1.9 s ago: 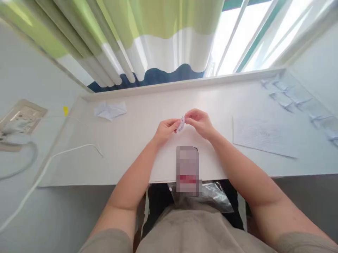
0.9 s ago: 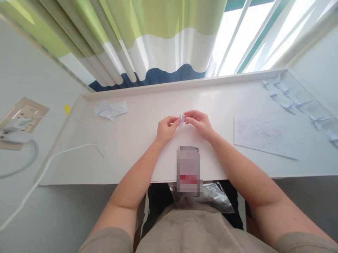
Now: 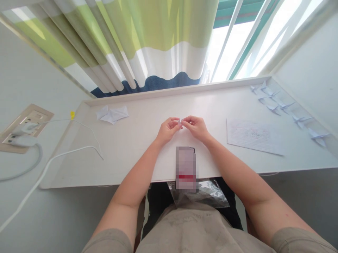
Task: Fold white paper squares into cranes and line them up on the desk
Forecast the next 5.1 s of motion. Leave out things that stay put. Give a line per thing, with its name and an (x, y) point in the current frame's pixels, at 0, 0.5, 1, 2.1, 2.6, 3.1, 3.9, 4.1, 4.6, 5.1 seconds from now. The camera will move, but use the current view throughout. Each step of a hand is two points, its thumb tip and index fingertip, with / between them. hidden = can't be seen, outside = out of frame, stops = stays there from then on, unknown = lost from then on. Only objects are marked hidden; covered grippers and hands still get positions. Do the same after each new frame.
white paper crane: (181, 123) (220, 130) (292, 126) (281, 125) hidden hidden hidden hidden (288, 123) (288, 123)
creased white paper square: (120, 112) (120, 112) (120, 112) (120, 112) (120, 112) (120, 112) (150, 118) (176, 119) (185, 122) (186, 121)
creased white paper square: (109, 116) (109, 116) (109, 116) (109, 116) (109, 116) (109, 116) (131, 120) (130, 119) (133, 118) (133, 118)
left hand: (184, 125)/(180, 121) (218, 133)/(220, 120) (274, 121)/(281, 116) (267, 123)/(271, 121) (255, 121)/(259, 116) (127, 127)/(126, 119) (144, 126)/(146, 118) (157, 124)/(158, 113) (179, 127)/(183, 120) (182, 120)/(178, 124)
right hand: (180, 121)/(182, 124) (222, 127)/(220, 127) (288, 125)/(300, 126) (287, 122)/(297, 121) (271, 119)/(276, 111) (143, 127)/(137, 121) (160, 122)/(159, 124) (178, 125)/(178, 123) (185, 127)/(183, 123) (188, 118)/(189, 121)

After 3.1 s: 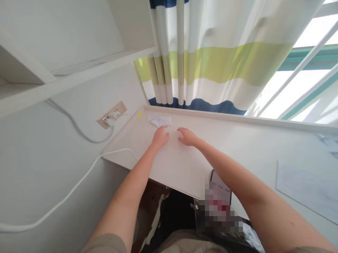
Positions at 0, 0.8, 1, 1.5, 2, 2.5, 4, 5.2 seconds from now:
creased white paper square: (165, 121) (189, 131) (214, 140) (223, 146) (227, 146) (226, 142) (228, 144) (228, 150)
creased white paper square: (159, 122) (174, 128) (174, 127) (177, 127) stops
left hand: (167, 133)/(168, 126) (182, 136)/(185, 130) (194, 138)/(197, 129) (215, 149)/(220, 143) (223, 143)/(216, 145) (226, 140)/(215, 132) (222, 141)/(220, 140) (226, 145)/(219, 144)
right hand: (180, 137)/(177, 130) (197, 137)/(195, 139) (214, 146)/(214, 144) (221, 150)/(220, 146) (231, 143)/(229, 147) (235, 141)/(231, 145) (236, 143)/(233, 142) (233, 145)/(231, 145)

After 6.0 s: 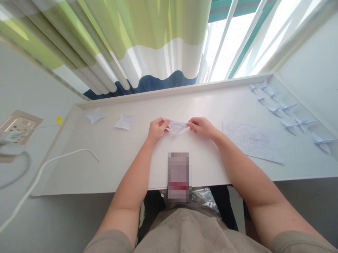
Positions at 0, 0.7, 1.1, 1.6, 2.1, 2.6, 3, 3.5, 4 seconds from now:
left hand: (173, 119)/(169, 123) (178, 120)/(174, 120) (173, 126)/(175, 123) (169, 126)/(171, 122) (169, 131)/(175, 125) (177, 131)/(177, 120) (172, 130)/(172, 121) (166, 129)/(172, 127) (171, 129)/(173, 129)
right hand: (185, 124)/(190, 130) (182, 128)/(185, 131) (184, 126)/(182, 126) (191, 121)/(190, 118) (186, 132)/(178, 127) (181, 130)/(178, 127) (190, 124)/(186, 112) (190, 127)/(182, 126) (186, 127)/(181, 127)

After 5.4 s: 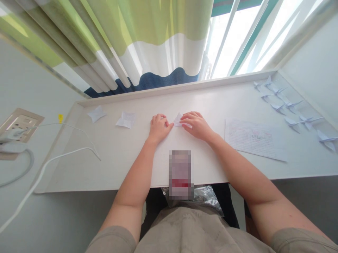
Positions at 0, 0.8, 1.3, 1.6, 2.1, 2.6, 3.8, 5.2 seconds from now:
creased white paper square: (178, 121) (185, 121) (183, 120) (180, 120) (181, 120) (185, 120) (188, 122) (182, 121)
left hand: (171, 124)/(168, 128) (174, 129)/(183, 125) (172, 135)/(175, 126) (172, 136)/(174, 126) (172, 136)/(174, 127) (168, 129)/(169, 124) (179, 132)/(185, 126) (177, 128)/(179, 125)
right hand: (183, 124)/(179, 126) (191, 122)/(190, 118) (191, 120)/(192, 116) (182, 127)/(175, 122) (185, 133)/(185, 120) (189, 129)/(189, 114) (194, 122)/(190, 122) (188, 125)/(184, 123)

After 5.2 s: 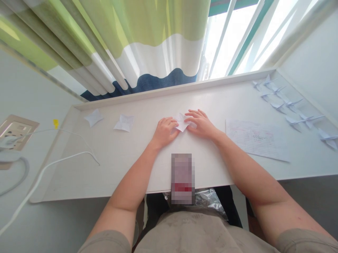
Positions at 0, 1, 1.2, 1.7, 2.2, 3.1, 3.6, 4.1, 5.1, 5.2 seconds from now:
creased white paper square: (182, 123) (181, 122) (180, 123) (179, 122) (171, 118) (171, 118) (182, 116) (182, 121) (179, 130) (179, 129)
left hand: (177, 130)/(179, 127) (174, 129)/(176, 129) (172, 126)/(173, 124) (175, 128)/(181, 129) (168, 132)/(172, 124) (171, 135)/(174, 125) (165, 140)/(169, 131) (168, 138)/(172, 128) (173, 139)/(176, 132) (173, 141)/(176, 130)
right hand: (188, 127)/(184, 125) (189, 126)/(188, 127) (188, 124)/(189, 127) (184, 125)/(180, 127) (182, 133)/(179, 121) (175, 132)/(172, 122) (184, 122)/(184, 120) (180, 126)/(182, 123) (192, 135)/(182, 128) (192, 135)/(181, 127)

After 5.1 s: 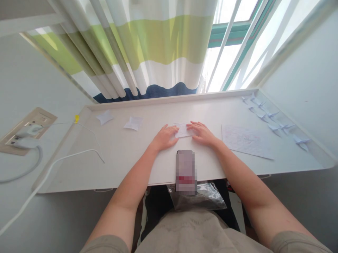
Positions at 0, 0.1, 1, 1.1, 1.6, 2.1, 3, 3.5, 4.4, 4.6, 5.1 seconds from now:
left hand: (176, 139)/(180, 133) (177, 140)/(180, 131) (174, 128)/(175, 127) (175, 129)/(176, 127) (178, 131)/(180, 132) (173, 131)/(173, 126) (176, 135)/(179, 129) (181, 128)/(179, 126) (181, 127)/(179, 126) (181, 127)/(179, 126) (178, 127)/(175, 124)
right hand: (193, 137)/(184, 131) (194, 136)/(184, 130) (186, 128)/(187, 128) (187, 128)/(186, 122) (180, 130)/(180, 133) (190, 129)/(190, 130) (188, 132)/(185, 129) (189, 123)/(190, 123) (181, 128)/(183, 128) (181, 128)/(183, 128) (186, 127)/(187, 119)

